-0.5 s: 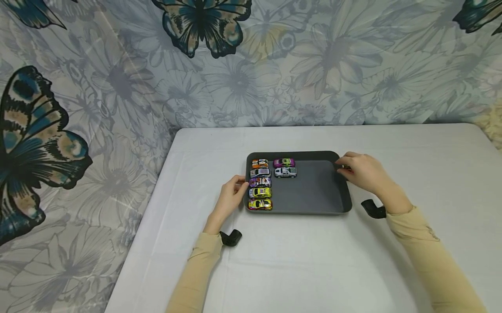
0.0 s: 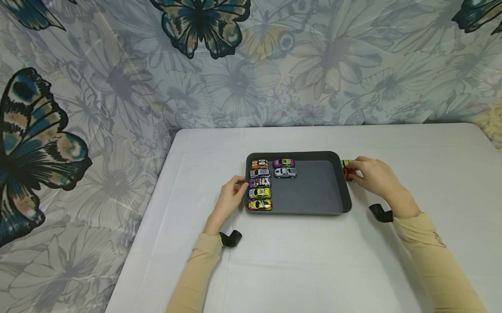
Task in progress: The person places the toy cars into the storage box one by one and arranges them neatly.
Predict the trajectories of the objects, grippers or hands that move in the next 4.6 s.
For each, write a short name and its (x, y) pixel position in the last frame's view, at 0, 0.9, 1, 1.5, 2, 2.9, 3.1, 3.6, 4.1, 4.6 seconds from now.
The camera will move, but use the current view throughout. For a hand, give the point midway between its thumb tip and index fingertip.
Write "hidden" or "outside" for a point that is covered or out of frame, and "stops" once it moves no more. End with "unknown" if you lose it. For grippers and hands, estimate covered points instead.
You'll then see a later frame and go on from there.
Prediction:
red toy car: (350, 175) (350, 174) (350, 174) (353, 170) (350, 161) (315, 163) (308, 167) (294, 175) (288, 179) (285, 181)
right hand: (357, 172) (357, 174) (357, 174) (364, 171) (361, 163) (324, 164) (316, 168) (303, 176) (297, 181) (294, 183)

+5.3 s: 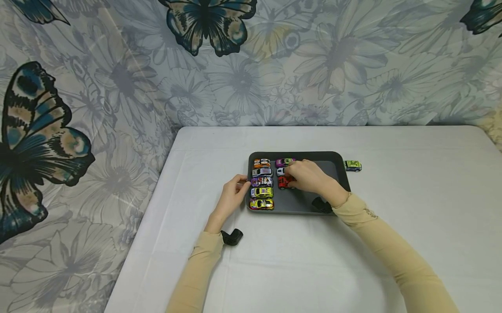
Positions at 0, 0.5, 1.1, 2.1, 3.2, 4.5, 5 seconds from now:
right hand: (296, 185) (296, 183) (330, 159) (358, 162) (362, 166) (371, 163) (356, 168)

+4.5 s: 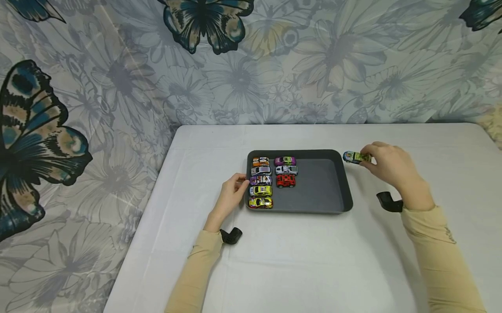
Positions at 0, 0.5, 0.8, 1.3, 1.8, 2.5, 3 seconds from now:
green and silver toy car: (357, 157) (343, 163) (334, 168) (317, 178) (303, 187) (292, 193) (289, 193)
right hand: (370, 161) (355, 166) (347, 171) (330, 180) (315, 189) (305, 195) (302, 195)

